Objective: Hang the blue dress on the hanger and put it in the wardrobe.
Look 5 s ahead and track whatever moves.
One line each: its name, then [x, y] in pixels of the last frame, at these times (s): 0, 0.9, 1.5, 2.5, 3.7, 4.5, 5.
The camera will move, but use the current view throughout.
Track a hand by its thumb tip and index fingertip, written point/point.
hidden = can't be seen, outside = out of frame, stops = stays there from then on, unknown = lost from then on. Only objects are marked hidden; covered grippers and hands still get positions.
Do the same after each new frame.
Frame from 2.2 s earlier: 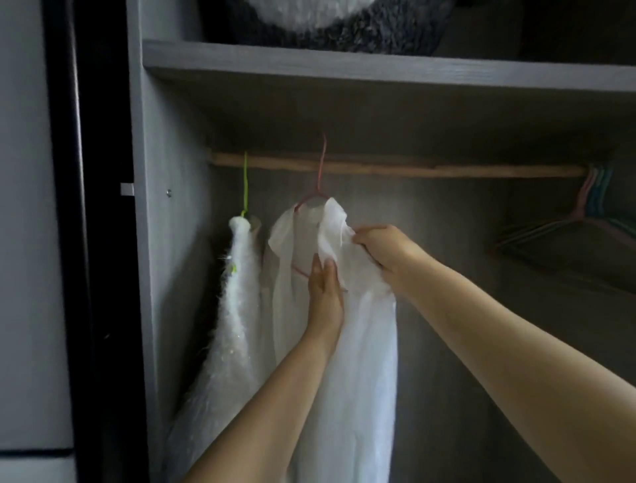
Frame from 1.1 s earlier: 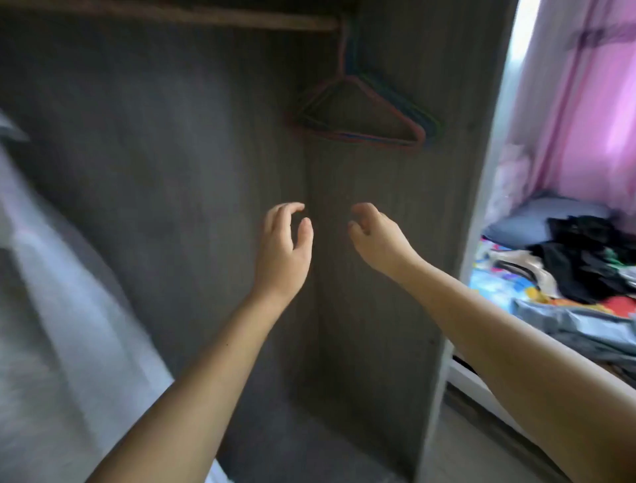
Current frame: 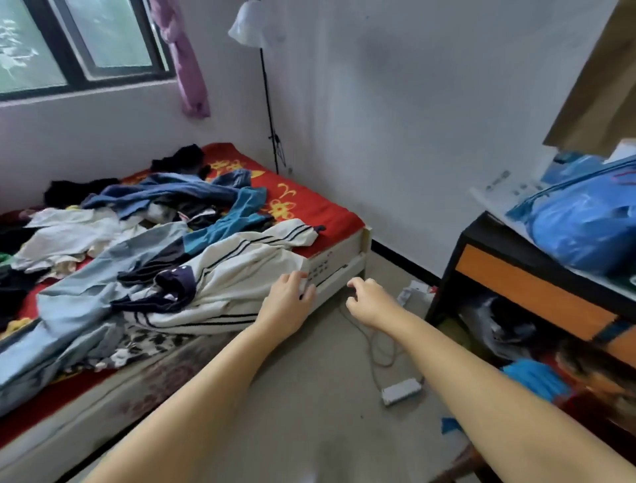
blue dress: [535, 381] [535, 381] [535, 381] [589, 420] [411, 265] [91, 422] outside
left hand: [315, 284]/[308, 273] [461, 296]/[463, 294] [514, 348]/[519, 352] [545, 370]/[541, 365] [529, 346]/[507, 329] outside unknown
right hand: [351, 295]/[348, 284] [480, 343]/[486, 348] [543, 405]/[559, 423] [554, 432]/[552, 431] [444, 282]/[450, 289] outside unknown

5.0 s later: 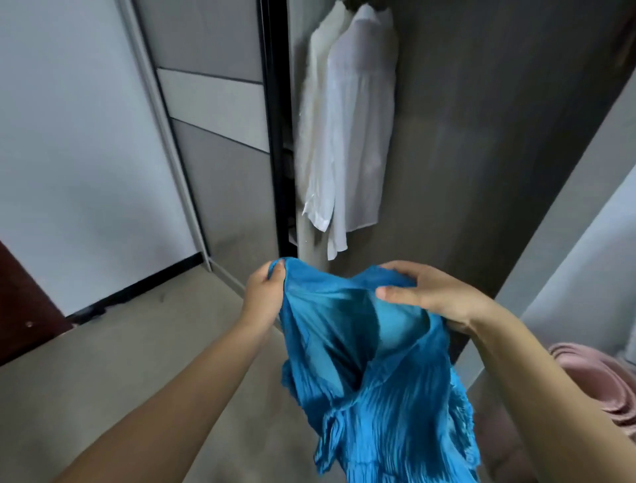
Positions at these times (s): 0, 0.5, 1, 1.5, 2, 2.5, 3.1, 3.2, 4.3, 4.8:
blue dress: [383, 383] [328, 260] [407, 175] [431, 147] [411, 135] [391, 151] [374, 160] [379, 161] [382, 214] [382, 219]
coral pink hanger: hidden hidden outside outside outside [545, 81] [443, 116] [443, 117] [425, 155] [426, 145]
left hand: [284, 260]/[292, 273] [300, 189]/[310, 177] [389, 112]/[407, 107] [464, 85]/[476, 76] [454, 78]/[462, 73] [434, 98]/[444, 92] [413, 105]/[423, 100] [411, 100]/[420, 95] [396, 148]/[400, 141] [414, 164]/[422, 163]
right hand: [376, 294]/[367, 280] [432, 202]/[418, 192] [487, 126]/[469, 127] outside outside [532, 68]/[529, 75] [442, 95]/[440, 127] [439, 100]/[438, 132] [433, 163]/[418, 179] [428, 154]/[423, 160]

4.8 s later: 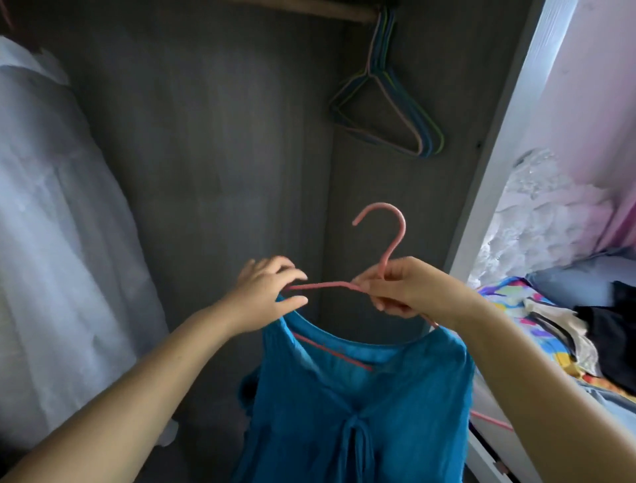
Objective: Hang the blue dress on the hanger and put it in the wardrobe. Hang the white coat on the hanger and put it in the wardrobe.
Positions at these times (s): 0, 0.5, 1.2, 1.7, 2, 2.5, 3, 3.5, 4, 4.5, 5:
blue dress: [358, 408] [334, 377] [163, 213] [116, 199] [141, 257] stops
coral pink hanger: [378, 284] [319, 242] outside [28, 17] outside stops
left hand: [303, 291]/[301, 281] [269, 260]/[261, 275] [133, 135]/[131, 117] [101, 153]/[94, 136] [64, 119]/[37, 83] [327, 248]/[340, 228] [585, 477]/[581, 437] outside outside outside outside
right hand: [358, 285]/[350, 293] [402, 300]/[420, 312] [143, 69]/[123, 64] [96, 84]/[76, 84] [135, 96]/[145, 98] [351, 251]/[365, 232] outside outside outside outside outside

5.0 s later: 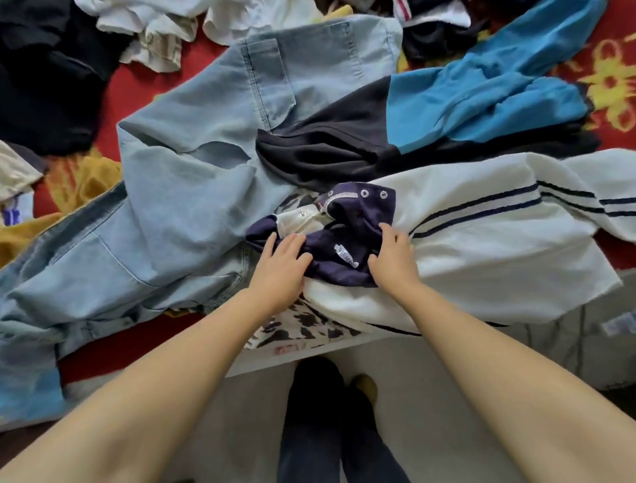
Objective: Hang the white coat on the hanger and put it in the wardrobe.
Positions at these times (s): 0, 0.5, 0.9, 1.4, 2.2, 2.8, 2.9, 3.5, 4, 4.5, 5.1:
white coat with navy collar: [447, 249] [475, 259] [558, 381] outside hidden hidden hidden hidden hidden hidden hidden
left hand: [302, 270]/[309, 252] [310, 279]/[305, 291] outside/[520, 445] unknown
right hand: [376, 254]/[383, 225] [421, 249]/[422, 252] outside unknown

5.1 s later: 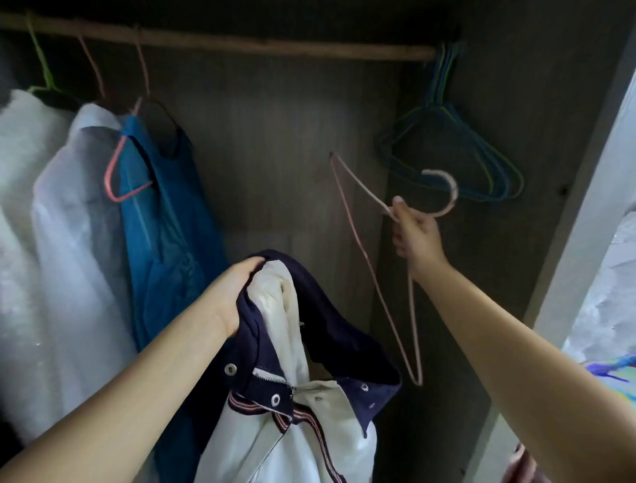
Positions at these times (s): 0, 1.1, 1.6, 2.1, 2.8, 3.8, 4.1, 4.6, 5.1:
white coat with navy collar: [298, 388] outside outside outside outside [347, 443] [312, 340] [198, 206] [175, 242]
pale pink hanger: [405, 217] outside outside outside [424, 463] [363, 274] [268, 179] [138, 43] [122, 86]
left hand: [271, 260]/[276, 276] [209, 338]/[206, 356] [239, 297]/[242, 320] [298, 387]/[286, 395] [310, 381]/[310, 376] [306, 273]/[295, 283] [258, 224]/[252, 200] [180, 120]/[172, 103] [148, 151]/[153, 145]
right hand: [394, 200]/[384, 215] outside outside outside [394, 444]/[381, 472] [446, 390]/[448, 393] [334, 246]/[321, 243] [191, 81]/[196, 95] [161, 129]/[168, 133]

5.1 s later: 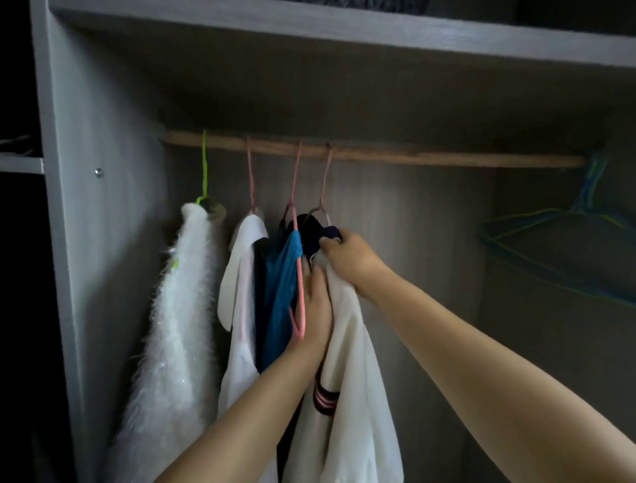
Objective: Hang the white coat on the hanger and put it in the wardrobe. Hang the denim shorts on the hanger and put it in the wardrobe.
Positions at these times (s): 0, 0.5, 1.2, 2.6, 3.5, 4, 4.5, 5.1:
white coat with navy collar: [348, 373] [413, 448] hidden hidden hidden hidden hidden hidden
pale pink hanger: [322, 206] [362, 220] hidden hidden hidden hidden hidden hidden
left hand: [317, 264]/[306, 252] [470, 274]/[454, 235] unknown
right hand: [324, 238]/[321, 240] [475, 268]/[479, 252] unknown

